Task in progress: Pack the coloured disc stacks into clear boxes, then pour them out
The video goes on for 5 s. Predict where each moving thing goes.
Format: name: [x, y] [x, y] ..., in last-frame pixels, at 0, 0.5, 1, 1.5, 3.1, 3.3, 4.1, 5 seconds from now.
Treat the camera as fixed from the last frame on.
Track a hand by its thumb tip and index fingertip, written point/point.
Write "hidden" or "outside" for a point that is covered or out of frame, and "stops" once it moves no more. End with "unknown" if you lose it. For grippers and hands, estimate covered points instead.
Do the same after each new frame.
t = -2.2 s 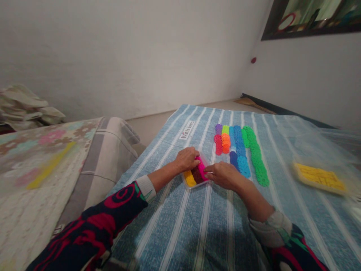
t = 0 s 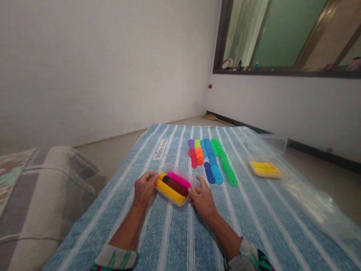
clear box of yellow, brown and pink discs: [174, 187] [177, 185] [175, 182] [181, 181] [226, 149] [232, 146] hidden [240, 148]
left hand: [160, 175]/[159, 174] [162, 176]/[162, 175] [161, 172]/[159, 172] [167, 174]/[163, 175] [218, 141]/[215, 141] [224, 137]/[222, 138] unknown
right hand: [189, 189]/[195, 177] [196, 188]/[200, 176] [191, 187]/[194, 176] [198, 189]/[200, 173] [255, 169]/[248, 172] [250, 171]/[245, 175] [240, 172]/[236, 180] [237, 175]/[234, 179]

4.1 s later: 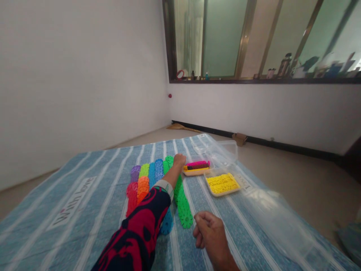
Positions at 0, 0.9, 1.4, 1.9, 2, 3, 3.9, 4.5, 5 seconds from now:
clear plastic box: [225, 151] [225, 151] [226, 149] [222, 149] [220, 149] outside outside stops

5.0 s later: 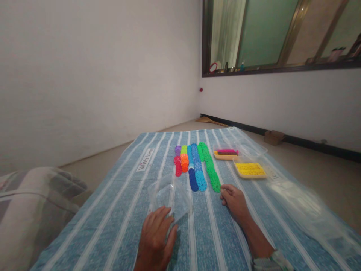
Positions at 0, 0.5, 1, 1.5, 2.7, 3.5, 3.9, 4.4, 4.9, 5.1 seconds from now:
left hand: [171, 227]/[175, 220] [173, 228]/[177, 221] [172, 233]/[176, 226] [169, 222]/[172, 217] [205, 158]/[207, 159] [210, 157]/[208, 155] [211, 157]/[209, 154] [211, 157]/[208, 155] [212, 158]/[210, 159] [212, 159]/[210, 160]

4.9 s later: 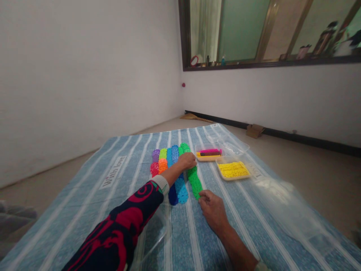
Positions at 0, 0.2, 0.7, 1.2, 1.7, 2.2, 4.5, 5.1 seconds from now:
long green disc stack: [195, 182] [195, 182] [198, 185] [199, 184] [198, 184] [196, 184] [139, 247] [137, 244]
left hand: [195, 163]/[193, 164] [195, 164]/[193, 165] [198, 168]/[195, 173] [200, 174]/[198, 176] [199, 175]/[197, 178] [196, 175]/[195, 178] unknown
right hand: [201, 199]/[197, 197] [201, 199]/[197, 196] [203, 197]/[201, 186] [200, 195]/[200, 183] [198, 194]/[200, 184] [196, 194]/[198, 184] [152, 235]/[148, 230] [153, 242]/[145, 232]

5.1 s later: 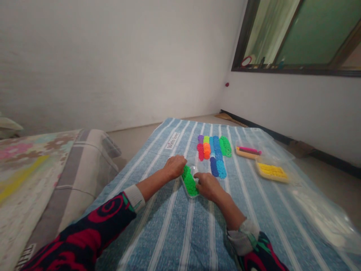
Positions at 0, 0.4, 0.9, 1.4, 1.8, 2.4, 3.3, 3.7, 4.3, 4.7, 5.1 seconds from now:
left hand: [182, 166]/[183, 168] [187, 173]/[189, 175] [186, 171]/[189, 173] [183, 163]/[189, 164] [190, 156]/[193, 157] [213, 145]/[214, 148] [221, 135]/[219, 135] [223, 136]/[220, 134] [225, 136]/[223, 134] [226, 137]/[223, 136] [229, 139]/[226, 138]
right hand: [200, 186]/[193, 179] [199, 186]/[193, 183] [198, 186]/[195, 186] [228, 169]/[223, 168] [231, 168]/[229, 166] [224, 154]/[226, 154] [226, 153]/[228, 152] stops

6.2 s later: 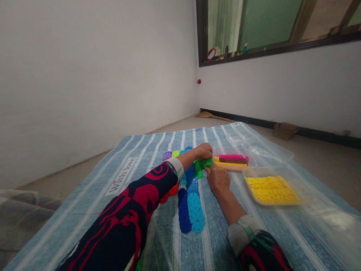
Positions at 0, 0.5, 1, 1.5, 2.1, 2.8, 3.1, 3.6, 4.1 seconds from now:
short green disc stack: [207, 162] [207, 162] [206, 162] [206, 162] [205, 160] [203, 161] [201, 160] [188, 167] [139, 227]
left hand: [208, 158]/[211, 159] [208, 157]/[211, 158] [208, 158]/[211, 158] [209, 158]/[212, 158] [209, 158]/[212, 158] [207, 159]/[210, 158] [205, 159]/[208, 158] [192, 164]/[197, 162] [151, 213]/[160, 207]
right hand: [208, 169]/[212, 170] [207, 169]/[212, 170] [206, 169]/[210, 172] [206, 170]/[210, 171] [205, 169]/[208, 169] [204, 168]/[207, 167] [202, 169]/[205, 168] [188, 176]/[194, 174] [147, 239]/[156, 229]

